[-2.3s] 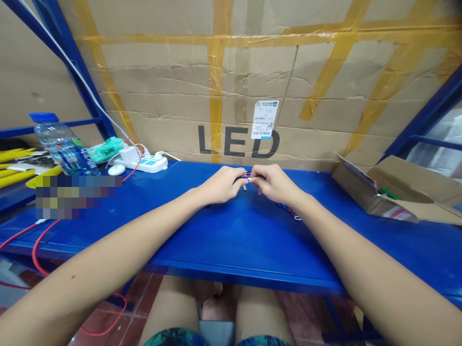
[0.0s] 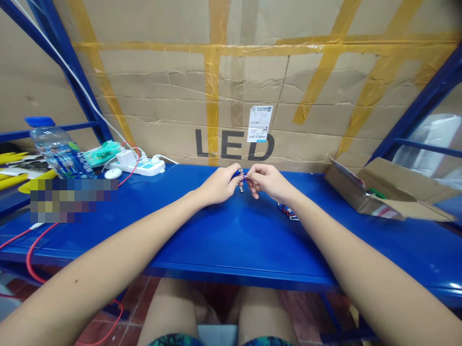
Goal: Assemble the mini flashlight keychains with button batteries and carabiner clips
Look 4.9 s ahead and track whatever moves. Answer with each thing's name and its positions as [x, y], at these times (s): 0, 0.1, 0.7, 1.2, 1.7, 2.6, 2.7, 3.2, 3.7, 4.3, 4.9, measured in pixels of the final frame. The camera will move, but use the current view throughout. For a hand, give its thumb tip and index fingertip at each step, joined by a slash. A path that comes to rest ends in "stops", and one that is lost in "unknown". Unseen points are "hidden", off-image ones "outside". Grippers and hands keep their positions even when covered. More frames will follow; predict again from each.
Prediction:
left hand: [243, 176]/[242, 180] [243, 177]/[242, 181] [243, 176]/[243, 173] [244, 180]/[247, 178] [233, 171]/[232, 169] [224, 146]/[242, 163] [222, 145]/[243, 164] [223, 147]/[242, 165] [223, 147]/[242, 164] [218, 145]/[236, 160] [215, 143]/[235, 158]
right hand: [244, 176]/[251, 179] [245, 177]/[253, 179] [250, 175]/[254, 177] [253, 176]/[255, 180] [253, 173]/[255, 174] [245, 180]/[250, 187] [245, 182]/[249, 188] [245, 183]/[248, 191] [246, 183]/[251, 191] [247, 181]/[249, 188] [247, 179]/[249, 186]

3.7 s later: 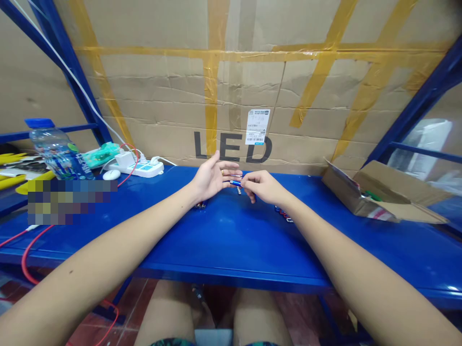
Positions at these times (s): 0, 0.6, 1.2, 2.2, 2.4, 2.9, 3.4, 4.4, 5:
blue mini flashlight: [236, 184] [238, 181] [238, 179] [241, 177] [241, 177] [239, 178] [233, 166] [236, 165] [234, 172]
small carabiner clip: hidden hidden hidden hidden hidden hidden hidden [247, 165] [245, 175]
left hand: [220, 149]/[239, 166] [216, 147]/[234, 163] [213, 145]/[232, 161] [217, 147]/[235, 163] [218, 147]/[237, 164] [241, 173]/[239, 172] [230, 164]/[231, 165] [228, 164]/[232, 164] [229, 169]/[233, 171]
right hand: [243, 185]/[247, 193] [244, 183]/[245, 190] [244, 181]/[246, 188] [248, 175]/[253, 182] [248, 176]/[253, 183] [244, 174]/[246, 182] [246, 168]/[239, 169] [245, 167]/[243, 161] [249, 172]/[239, 173]

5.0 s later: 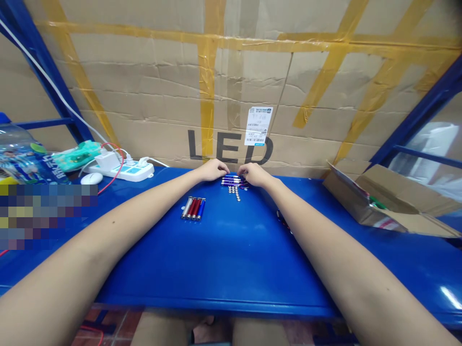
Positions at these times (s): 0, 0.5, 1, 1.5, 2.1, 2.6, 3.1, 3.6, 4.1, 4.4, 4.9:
blue mini flashlight: [201, 209] [201, 209] [201, 209] [201, 209] [201, 209] [201, 209] [201, 209] [201, 209] [234, 198] [268, 191] [262, 200]
left hand: [226, 173]/[231, 175] [232, 170]/[230, 177] [228, 168]/[227, 175] [210, 158]/[211, 171] [200, 162]/[201, 173] [199, 169]/[201, 175] [200, 194]/[204, 193] [200, 201]/[203, 203] [210, 204]/[211, 205] [229, 194]/[231, 196] [236, 202]/[240, 204]
right hand: [248, 176]/[237, 176] [248, 176]/[238, 178] [245, 170]/[233, 170] outside outside unknown

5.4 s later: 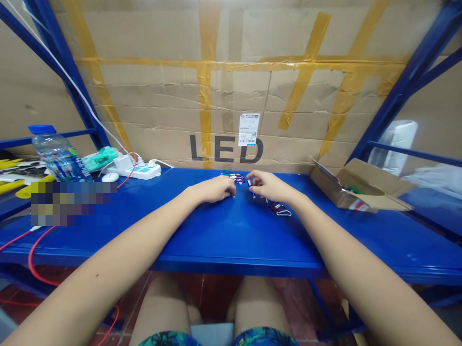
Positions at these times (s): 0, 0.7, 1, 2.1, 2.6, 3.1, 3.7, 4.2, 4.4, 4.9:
silver button battery: [233, 195] [234, 196] [234, 196] hidden [232, 196] [237, 183] [243, 183] hidden hidden hidden
silver button battery: hidden [233, 196] [233, 196] [233, 196] [233, 196] [233, 196] [233, 196] [235, 197] [236, 197] [243, 185]
silver button battery: hidden [225, 191] [226, 191] [244, 183] hidden hidden hidden hidden hidden hidden
left hand: [230, 194]/[235, 198] [223, 190]/[223, 192] [224, 191]/[226, 193] [244, 185]/[247, 188] [228, 194]/[232, 196] [232, 189]/[234, 190] [243, 184]/[246, 187] [232, 197]/[235, 200] [232, 197]/[234, 199] [242, 185]/[245, 187]
right hand: [251, 188]/[245, 182] [247, 193]/[243, 191] [247, 194]/[241, 192] [247, 189]/[239, 186] [248, 189]/[242, 187] stops

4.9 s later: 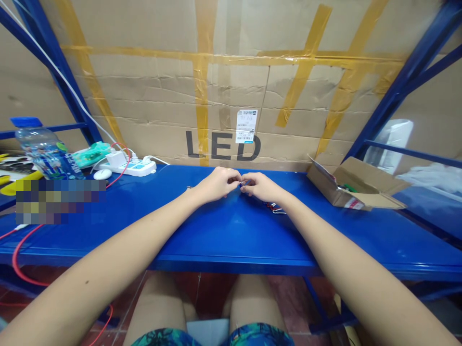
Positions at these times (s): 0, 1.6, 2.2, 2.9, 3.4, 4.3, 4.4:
blue mini flashlight: [242, 184] [208, 152] [211, 154] [225, 169] [227, 173] stops
silver flashlight end cap: hidden [207, 193] [207, 191] [231, 168] [232, 172] stops
left hand: [238, 183]/[241, 185] [211, 152]/[218, 150] [211, 156]/[218, 152] [228, 172]/[231, 172] [227, 170]/[225, 181] [228, 174]/[228, 175] [228, 174]/[228, 175]
right hand: [242, 188]/[238, 188] [174, 307]/[157, 338] [209, 191]/[207, 195] [232, 169]/[232, 169] [234, 174]/[233, 177] stops

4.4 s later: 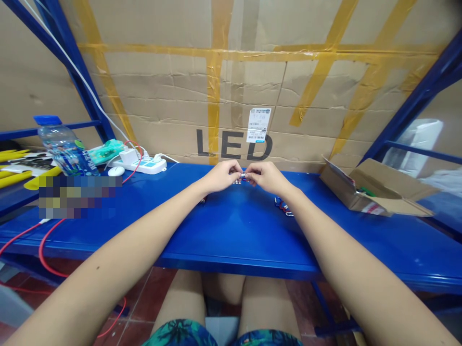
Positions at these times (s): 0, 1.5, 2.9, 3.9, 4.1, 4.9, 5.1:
left hand: [241, 174]/[241, 175] [246, 177]/[245, 181] stops

